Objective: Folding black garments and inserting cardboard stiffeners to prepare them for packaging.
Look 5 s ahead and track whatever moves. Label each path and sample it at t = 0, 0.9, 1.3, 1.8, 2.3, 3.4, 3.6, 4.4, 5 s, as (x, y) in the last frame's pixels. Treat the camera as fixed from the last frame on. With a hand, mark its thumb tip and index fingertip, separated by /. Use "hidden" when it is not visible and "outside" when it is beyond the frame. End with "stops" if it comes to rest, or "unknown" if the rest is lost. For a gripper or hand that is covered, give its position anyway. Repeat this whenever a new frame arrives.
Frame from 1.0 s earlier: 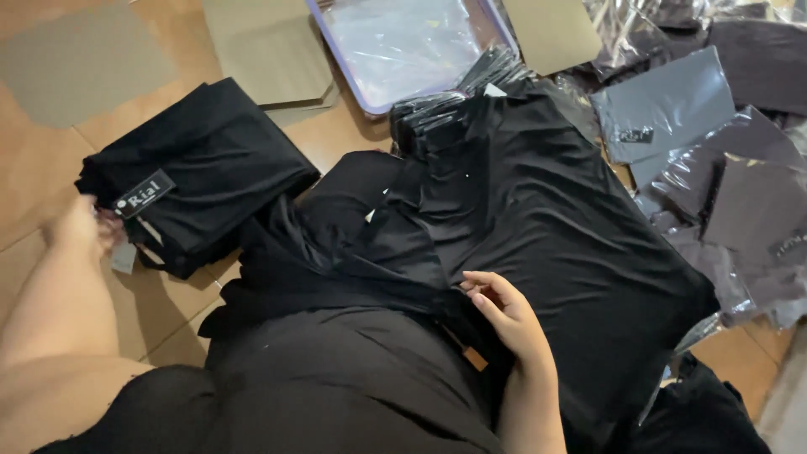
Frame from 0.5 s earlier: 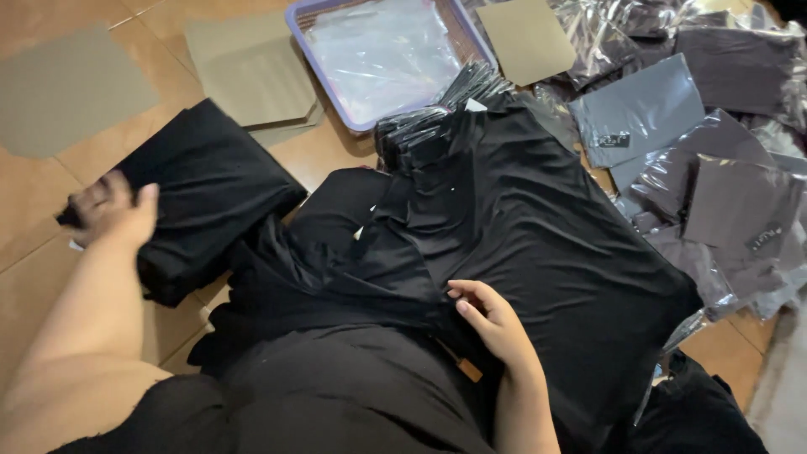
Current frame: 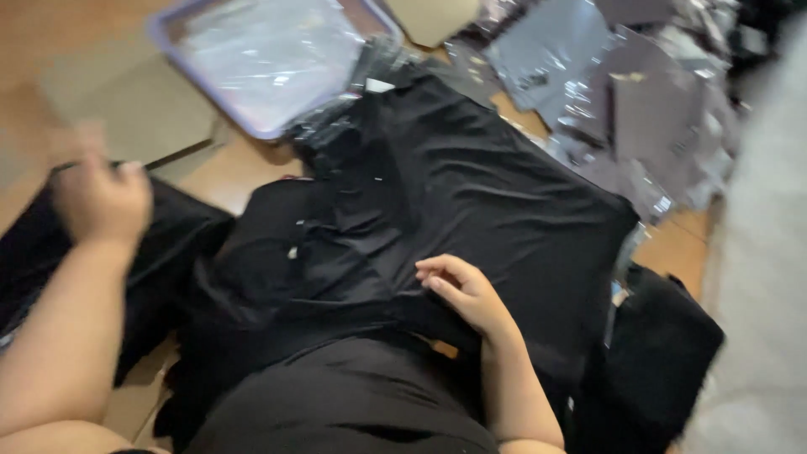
black T-shirt: (479, 214) (459, 220) (478, 224) (465, 216) (454, 215) (453, 233) (449, 229) (447, 238) (447, 238)
tan cardboard stiffener sheet: (129, 98) (129, 98) (129, 98) (129, 98) (129, 98) (129, 98) (129, 98) (129, 98) (114, 91)
left hand: (124, 171)/(96, 130) (322, 159)/(314, 138) (435, 246)/(458, 208) (310, 152)/(321, 126) (395, 236)/(403, 188) (443, 140)/(445, 99) (437, 183)/(458, 155) (197, 148)/(183, 119) (153, 135)/(153, 142)
right hand: (434, 281)/(422, 266) (527, 286)/(558, 266) (532, 296)/(564, 275) (616, 375)/(597, 383) (591, 373)/(582, 390) (602, 216)/(616, 205) (607, 213)/(620, 205) (522, 201)/(542, 179) (518, 199)/(536, 181)

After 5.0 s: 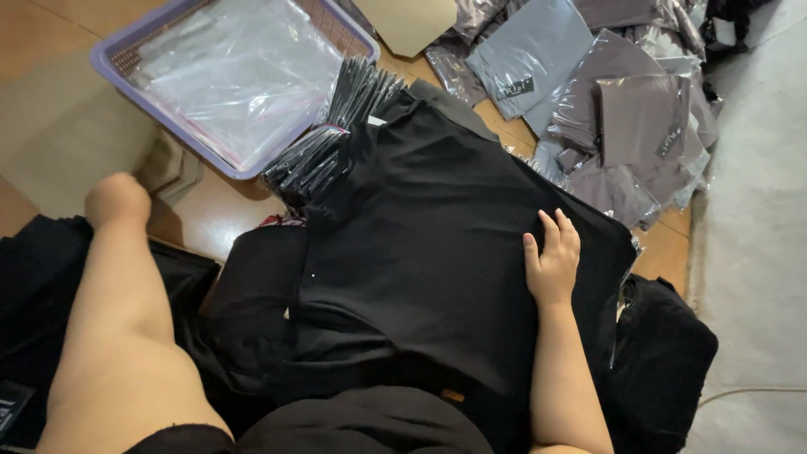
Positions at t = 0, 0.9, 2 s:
tan cardboard stiffener sheet: (73, 141) (490, 250) (467, 266)
left hand: (123, 188)/(125, 194) (360, 273)/(368, 269) (369, 250)/(371, 251)
right hand: (527, 236)/(543, 215) (611, 275)/(550, 247) (548, 287)/(539, 279)

